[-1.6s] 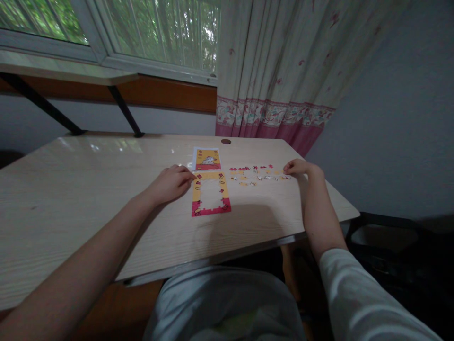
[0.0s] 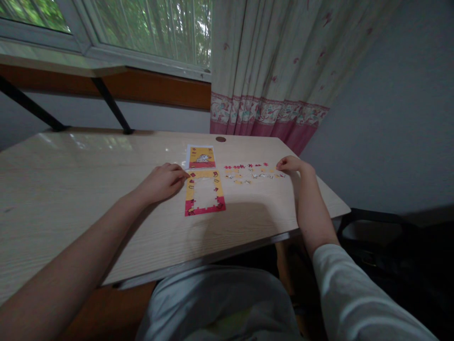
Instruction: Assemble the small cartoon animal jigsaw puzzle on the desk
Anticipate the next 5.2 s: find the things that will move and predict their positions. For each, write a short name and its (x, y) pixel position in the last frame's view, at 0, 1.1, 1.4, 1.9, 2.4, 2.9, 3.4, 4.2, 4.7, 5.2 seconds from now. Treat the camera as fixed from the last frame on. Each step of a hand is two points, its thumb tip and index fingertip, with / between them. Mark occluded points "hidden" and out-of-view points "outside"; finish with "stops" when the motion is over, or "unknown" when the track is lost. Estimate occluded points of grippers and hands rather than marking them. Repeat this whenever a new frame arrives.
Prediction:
right hand: (276, 170)/(279, 170) (284, 175)/(288, 174) (282, 178)/(287, 176) (277, 179)/(284, 177) (276, 178)/(283, 175) (275, 171)/(279, 171) (280, 169)/(280, 170) (244, 179)/(250, 176) (241, 170)/(244, 171) (242, 169)/(243, 169)

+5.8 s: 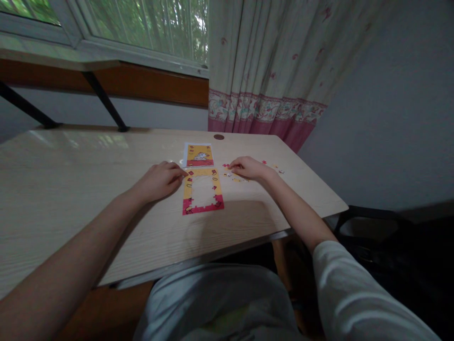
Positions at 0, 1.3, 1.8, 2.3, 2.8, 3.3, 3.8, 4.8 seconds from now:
small yellow jigsaw piece: hidden (275, 167) (275, 167) (275, 167) (271, 162) (225, 165) (200, 172) (198, 179)
left hand: (181, 178)/(186, 176) (182, 179)/(189, 181) (182, 180)/(188, 181) (183, 180)/(189, 180) (184, 180)/(188, 181) (192, 181)/(199, 182) (196, 172)/(195, 175) (179, 176)/(187, 178)
right hand: (233, 171)/(228, 171) (280, 158)/(279, 160) (281, 165)/(279, 166) (274, 169)/(275, 168) (272, 164)/(269, 164) (226, 164)/(226, 162) (199, 171)/(201, 169) (200, 178)/(201, 178)

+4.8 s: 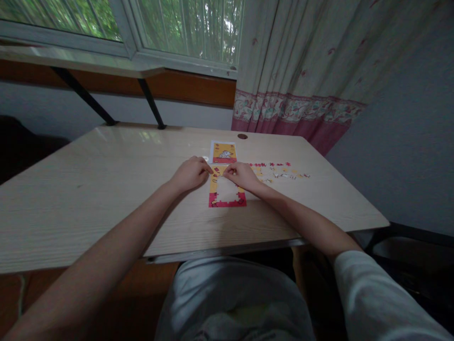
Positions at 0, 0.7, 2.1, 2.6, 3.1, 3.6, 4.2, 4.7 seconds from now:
left hand: (206, 171)/(212, 174) (212, 173)/(217, 172) (217, 171)/(218, 173) stops
right hand: (224, 174)/(224, 175) (224, 173)/(224, 174) (301, 169)/(302, 167) (292, 169)/(291, 168) (285, 172)/(283, 169) (271, 170)/(266, 170) (261, 170)/(259, 169) (259, 169)/(259, 170)

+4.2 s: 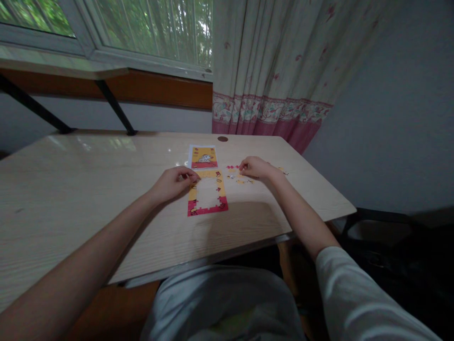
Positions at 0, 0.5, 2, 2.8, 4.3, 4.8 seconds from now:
small yellow jigsaw piece: (240, 171) (240, 171) (240, 173) (206, 177) stops
left hand: (196, 178)/(197, 180) (197, 178)/(197, 179) (197, 178)/(198, 180) (203, 179)/(203, 181) (186, 180)/(197, 181) (189, 181)/(197, 181)
right hand: (243, 172)/(241, 172) (241, 171)/(241, 172) (244, 179)/(239, 177) (204, 176)/(210, 174) (207, 180)/(206, 181) (209, 178)/(206, 180)

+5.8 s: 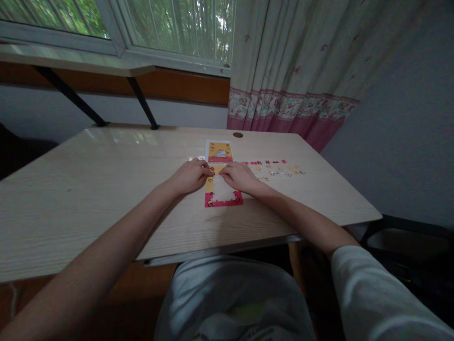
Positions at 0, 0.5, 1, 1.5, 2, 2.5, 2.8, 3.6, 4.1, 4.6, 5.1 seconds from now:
small yellow jigsaw piece: hidden hidden hidden (281, 168) (279, 166) (280, 166) (276, 164) (219, 175) (218, 173) (223, 170) (217, 177)
left hand: (208, 174)/(213, 176) (208, 175)/(213, 176) (206, 174)/(213, 175) (203, 174)/(212, 175) (204, 174)/(212, 175) (205, 174)/(212, 175) (205, 175)/(211, 175) (217, 176)/(217, 179) (215, 173)/(216, 176) (211, 167)/(213, 169) (205, 174)/(210, 174)
right hand: (224, 175)/(220, 175) (223, 176)/(220, 176) (254, 163)/(251, 165) (286, 167)/(282, 167) (282, 170)/(278, 166) (282, 170)/(280, 168) (280, 166)/(277, 164) (219, 176)/(223, 174) (219, 176)/(220, 172) (223, 173)/(222, 168) (219, 178)/(219, 176)

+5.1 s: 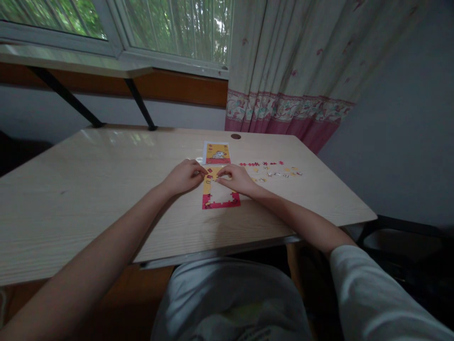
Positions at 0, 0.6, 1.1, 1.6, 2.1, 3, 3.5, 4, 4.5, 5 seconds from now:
right hand: (216, 180)/(217, 177) (215, 180)/(217, 177) (216, 180)/(215, 178) (218, 180)/(215, 178) (234, 173)/(231, 170) (248, 164)/(246, 163) (292, 168)/(293, 166) (287, 171)/(290, 170) (285, 172)/(287, 174) (284, 171)/(285, 172)

